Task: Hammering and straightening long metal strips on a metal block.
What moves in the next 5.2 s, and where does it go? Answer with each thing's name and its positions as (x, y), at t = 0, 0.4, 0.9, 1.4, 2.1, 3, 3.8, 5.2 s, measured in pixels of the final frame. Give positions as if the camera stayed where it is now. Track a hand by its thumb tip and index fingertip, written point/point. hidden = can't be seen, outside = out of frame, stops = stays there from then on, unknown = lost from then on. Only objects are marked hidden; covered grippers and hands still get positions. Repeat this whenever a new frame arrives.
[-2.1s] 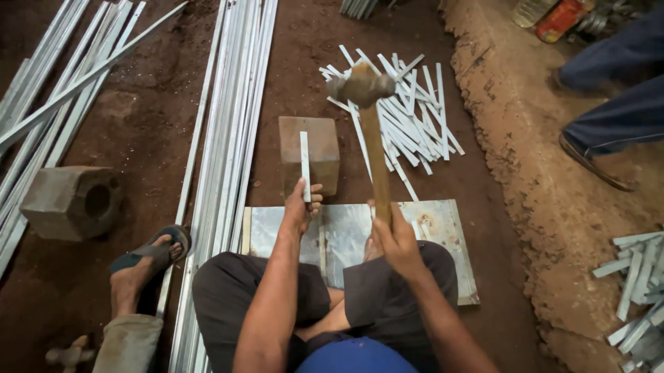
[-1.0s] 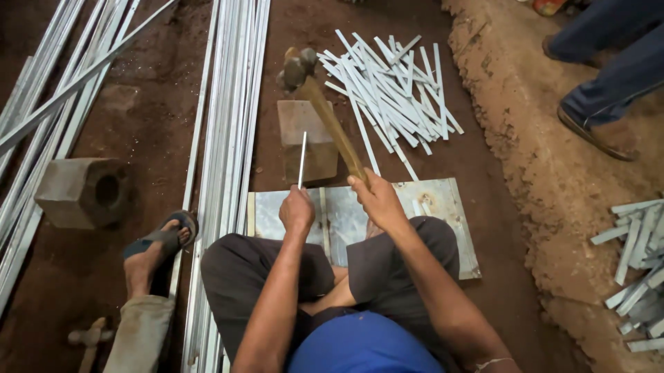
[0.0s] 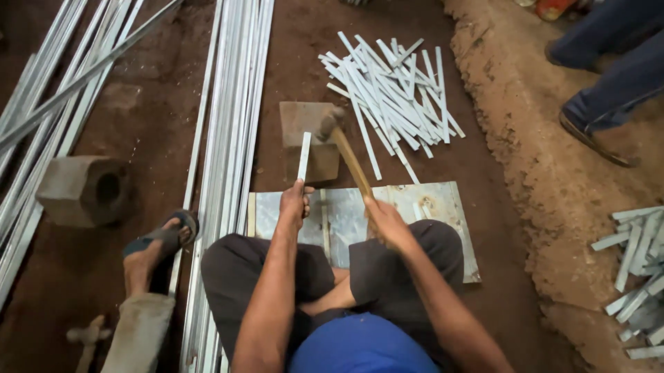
ball-peen hammer with wooden handle: (348, 157) (331, 248) (321, 261) (321, 261) (321, 261) (321, 261) (321, 261) (380, 78)
short flat metal strip: (304, 160) (303, 198) (362, 250) outside hidden hidden hidden hidden
short flat metal strip: hidden hidden hidden hidden (413, 268) (446, 248) (300, 163) (304, 148)
left hand: (298, 182)/(310, 193) (309, 232)/(314, 216) (332, 293)/(341, 288) (298, 268)/(301, 268) (296, 271)/(298, 272) (294, 268)/(299, 270) (305, 190)/(313, 190) (305, 167)/(316, 180)
right hand: (368, 199)/(369, 218) (344, 262)/(344, 270) (369, 245)/(361, 247) (653, 300)/(661, 294) (430, 256)/(437, 251) (440, 254)/(443, 251) (322, 222)/(328, 213) (365, 157)/(365, 155)

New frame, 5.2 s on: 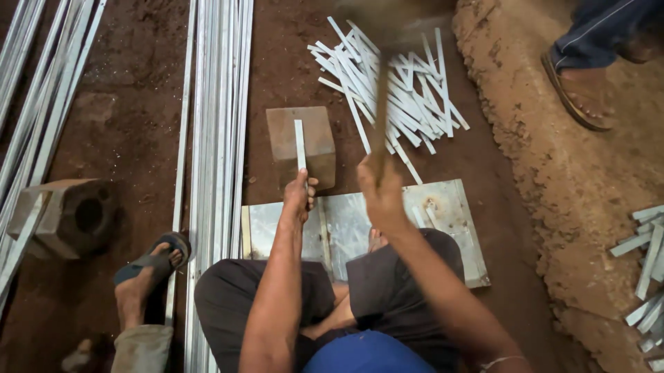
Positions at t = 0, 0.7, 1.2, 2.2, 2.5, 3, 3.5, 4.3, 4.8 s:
ball-peen hammer with wooden handle: (383, 83) (334, 153) (334, 150) (338, 159) (337, 143) (341, 108) (337, 133) (330, 151) (367, 86)
short flat metal strip: (301, 149) (302, 158) (301, 162) (295, 174) (297, 166) stops
left hand: (303, 170)/(314, 183) (301, 175)/(312, 189) (301, 183)/(312, 199) (296, 196)/(293, 204) (296, 193)/(292, 203) (298, 181)/(309, 196) (296, 184)/(308, 199) (293, 181)/(294, 202) (300, 173)/(314, 188)
right hand: (368, 169)/(367, 166) (355, 196)/(363, 191) (359, 191)/(366, 189) (356, 200)/(360, 211) (361, 206)/(363, 205) (368, 190)/(367, 194) (364, 197)/(365, 200) (355, 199)/(359, 205) (370, 186)/(370, 183)

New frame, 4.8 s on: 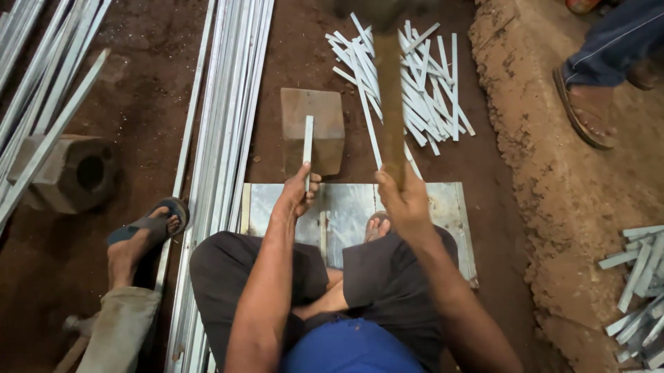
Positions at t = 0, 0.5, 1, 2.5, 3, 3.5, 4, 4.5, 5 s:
ball-peen hammer with wooden handle: (389, 78) (378, 80) (357, 152) (351, 156) (412, 78) (402, 70) (361, 96) (346, 105) (353, 129)
short flat metal strip: (308, 151) (306, 145) (299, 147) (308, 134) (310, 145) (312, 145) (307, 147) (304, 148) (309, 158)
left hand: (307, 162)/(318, 179) (303, 165)/(303, 186) (289, 171)/(290, 179) (307, 147)/(314, 153) (308, 157)/(326, 168) (313, 164)/(319, 179) (308, 170)/(310, 186) (309, 176)/(313, 192) (306, 183)/(301, 191)
right hand: (380, 176)/(380, 174) (385, 170)/(384, 177) (366, 199)/(370, 198) (359, 206)/(365, 205) (400, 171)/(387, 167) (402, 151)/(391, 168) (376, 161)/(375, 181) (367, 170)/(367, 185) (368, 182)/(369, 193)

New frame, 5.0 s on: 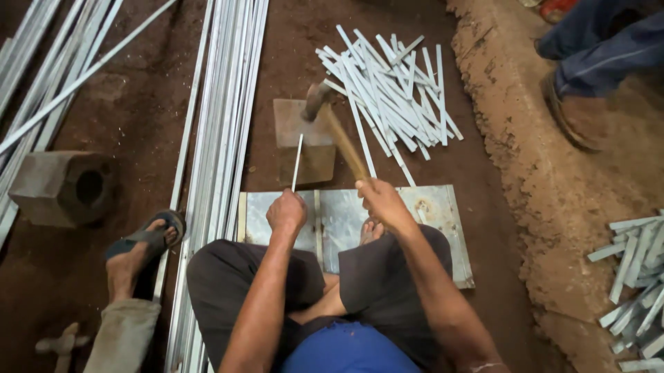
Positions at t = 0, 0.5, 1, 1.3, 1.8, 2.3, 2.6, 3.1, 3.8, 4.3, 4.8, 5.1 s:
ball-peen hammer with wooden handle: (338, 133) (339, 109) (336, 143) (353, 172) (338, 110) (337, 225) (319, 258) (323, 271) stops
short flat metal strip: (298, 164) (299, 158) (297, 160) (292, 160) (302, 166) (295, 181) (293, 232) (359, 262) outside hidden hidden hidden
short flat metal strip: hidden hidden hidden hidden hidden hidden hidden hidden hidden hidden (443, 214) (421, 176)
left hand: (296, 189)/(292, 197) (295, 175)/(302, 192) (295, 178)/(298, 196) (283, 181)/(298, 195) (303, 184)/(301, 194) (294, 208)/(295, 205) (289, 268)/(292, 258) (342, 305)/(346, 288) (276, 261)/(275, 260) (278, 258)/(275, 257) (288, 265)/(291, 268) (333, 259)/(330, 252)
right hand: (357, 185)/(358, 196) (361, 171)/(360, 175) (356, 187)/(357, 194) (364, 220)/(366, 235) (357, 176)/(358, 184) (349, 260)/(350, 265) (328, 281)/(331, 287) (352, 267)/(343, 268) outside (417, 244)/(426, 236) (449, 233)/(445, 229) (389, 209)/(390, 196)

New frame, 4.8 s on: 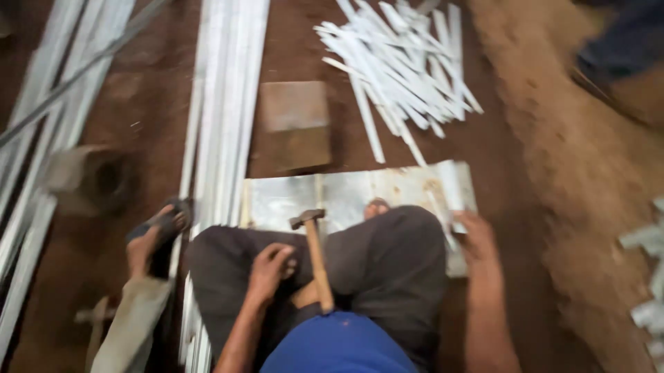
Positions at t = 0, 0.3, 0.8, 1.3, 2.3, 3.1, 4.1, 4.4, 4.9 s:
ball-peen hammer with wooden handle: (316, 257) (316, 257) (316, 257) (328, 248) (353, 62) (310, 127) (309, 118) (311, 71) (300, 104)
short flat metal strip: (452, 195) (411, 155) (311, 178) (298, 133) (303, 132) (302, 142) (297, 137) stops
left hand: (288, 250)/(292, 253) (322, 244)/(321, 237) (314, 211)/(320, 210) (299, 158)/(308, 162) (305, 146)/(302, 158) (302, 154)/(301, 170) (300, 160)/(307, 174) (297, 165)/(293, 169) (299, 162)/(294, 170)
right hand: (458, 215)/(455, 210) (380, 192)/(381, 178) (338, 214)/(344, 218) (324, 246)/(336, 238) (378, 153)/(362, 152) (353, 168)/(356, 184) (350, 164)/(352, 182) (366, 153)/(356, 172) (360, 166)/(356, 189)

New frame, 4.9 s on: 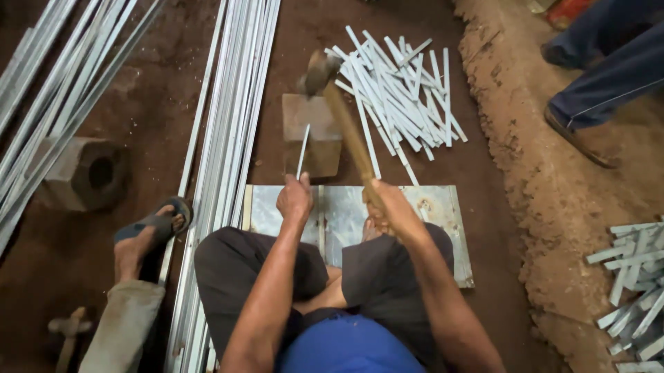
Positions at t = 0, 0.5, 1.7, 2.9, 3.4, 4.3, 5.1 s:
ball-peen hammer with wooden handle: (342, 119) (356, 116) (345, 132) (347, 110) (337, 167) (331, 229) (308, 232)
short flat metal strip: (303, 152) (309, 155) (304, 154) (304, 156) (296, 158) (274, 203) (302, 249)
left hand: (302, 178)/(295, 185) (309, 168)/(303, 178) (302, 172)/(296, 184) (300, 174)/(311, 185) (291, 176)/(304, 188) (264, 225)/(288, 236) (300, 257)/(299, 267)
right hand: (374, 183)/(367, 205) (372, 181)/(368, 198) (368, 177)/(367, 201) (379, 178)/(371, 200) (358, 207)/(358, 229) (360, 229)/(358, 221) (305, 248)/(292, 235)

